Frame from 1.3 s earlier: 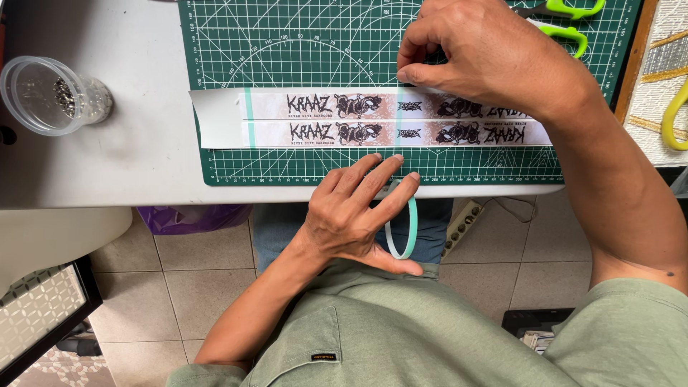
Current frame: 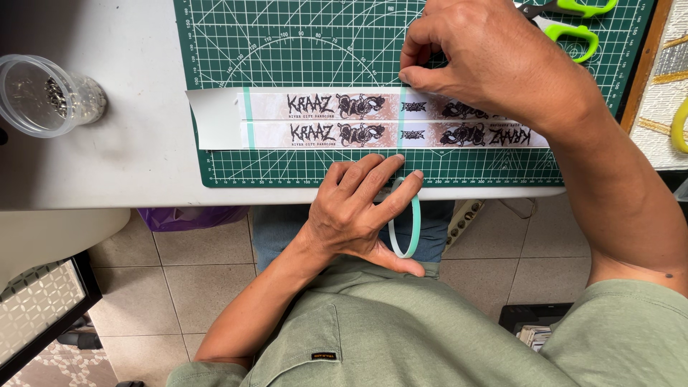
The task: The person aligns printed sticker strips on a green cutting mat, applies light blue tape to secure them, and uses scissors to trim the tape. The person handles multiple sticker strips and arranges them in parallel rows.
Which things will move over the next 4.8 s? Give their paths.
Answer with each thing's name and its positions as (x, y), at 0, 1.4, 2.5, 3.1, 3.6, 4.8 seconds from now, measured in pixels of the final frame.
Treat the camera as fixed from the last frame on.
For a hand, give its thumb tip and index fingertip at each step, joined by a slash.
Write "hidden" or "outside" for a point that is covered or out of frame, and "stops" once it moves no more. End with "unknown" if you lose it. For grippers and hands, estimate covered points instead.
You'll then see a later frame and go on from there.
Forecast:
right hand: (406, 74)/(415, 62) (403, 74)/(412, 53) (403, 85)/(411, 55) (400, 93)/(404, 65) (419, 137)/(405, 116) (431, 175)/(403, 147)

